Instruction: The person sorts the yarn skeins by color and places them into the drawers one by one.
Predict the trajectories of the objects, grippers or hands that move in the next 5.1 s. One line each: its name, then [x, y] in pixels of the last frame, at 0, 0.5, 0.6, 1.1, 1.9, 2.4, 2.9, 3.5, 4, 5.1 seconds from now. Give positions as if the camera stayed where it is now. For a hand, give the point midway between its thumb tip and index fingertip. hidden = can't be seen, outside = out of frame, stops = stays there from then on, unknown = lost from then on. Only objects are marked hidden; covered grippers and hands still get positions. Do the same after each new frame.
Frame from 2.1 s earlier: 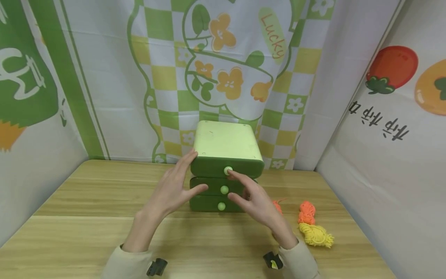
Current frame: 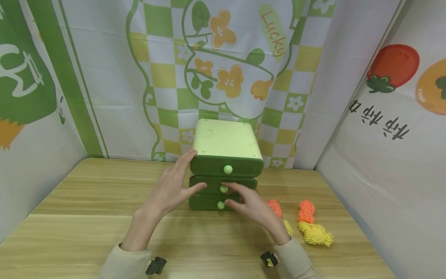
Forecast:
green middle drawer with round knob: [222, 185] [223, 185] [223, 185] [223, 186] [223, 189] [222, 191] [222, 195] [222, 198] stops
right hand: [217, 191] [217, 192] [217, 192] [217, 192] [218, 194] [219, 196] [220, 202] [221, 205] [226, 205] [253, 191]

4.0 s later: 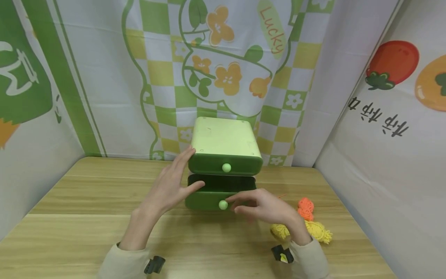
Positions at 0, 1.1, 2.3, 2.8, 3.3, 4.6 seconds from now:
right hand: [225, 204] [252, 189] [260, 187] [263, 189] [262, 193] [262, 205]

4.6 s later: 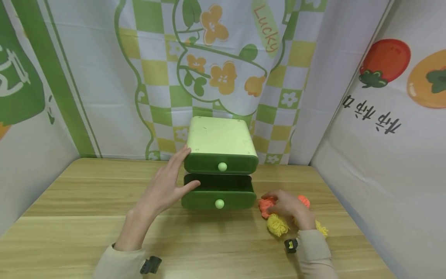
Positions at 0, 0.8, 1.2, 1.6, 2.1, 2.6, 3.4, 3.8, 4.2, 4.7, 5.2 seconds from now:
orange yarn skein: [267, 207] [266, 205] [268, 202] [267, 198] [267, 192] [266, 188] [262, 179] [261, 180] [254, 181] [247, 179] [241, 180]
right hand: [258, 204] [259, 201] [260, 195] [258, 192] [257, 186] [256, 182] [255, 175] [254, 175] [249, 177] [243, 175] [238, 175]

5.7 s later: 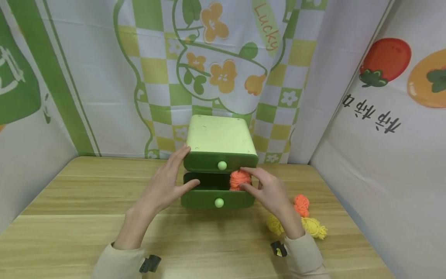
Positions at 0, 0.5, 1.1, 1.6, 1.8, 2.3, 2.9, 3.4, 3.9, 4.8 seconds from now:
right hand: [235, 176] [236, 177] [244, 174] [257, 171] [262, 171] [255, 180] [248, 182] [246, 183] [250, 179] [267, 177]

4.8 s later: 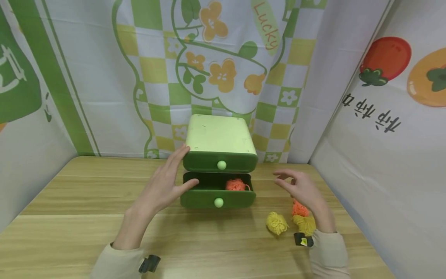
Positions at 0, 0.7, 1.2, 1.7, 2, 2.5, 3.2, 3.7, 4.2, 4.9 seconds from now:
orange yarn skein: [300, 208] [300, 208] [300, 208] [300, 208] [300, 208] [302, 205] [301, 207] [298, 205] [294, 197] [284, 188]
right hand: [266, 177] [273, 178] [278, 183] [281, 189] [282, 192] [289, 196] [291, 202] [288, 196] [285, 188] [275, 178]

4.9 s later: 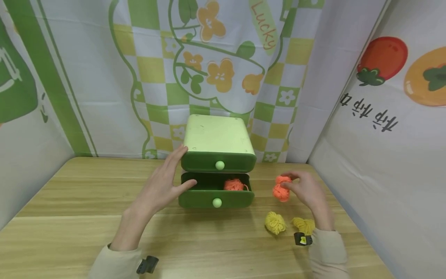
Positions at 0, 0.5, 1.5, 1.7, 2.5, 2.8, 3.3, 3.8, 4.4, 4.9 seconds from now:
orange yarn skein: [282, 188] [271, 184] [246, 177] [240, 178] [227, 180] [220, 181] [214, 184] stops
right hand: [273, 178] [263, 175] [241, 171] [237, 172] [229, 176] [225, 179] [226, 180] [229, 180] [221, 197] [214, 213]

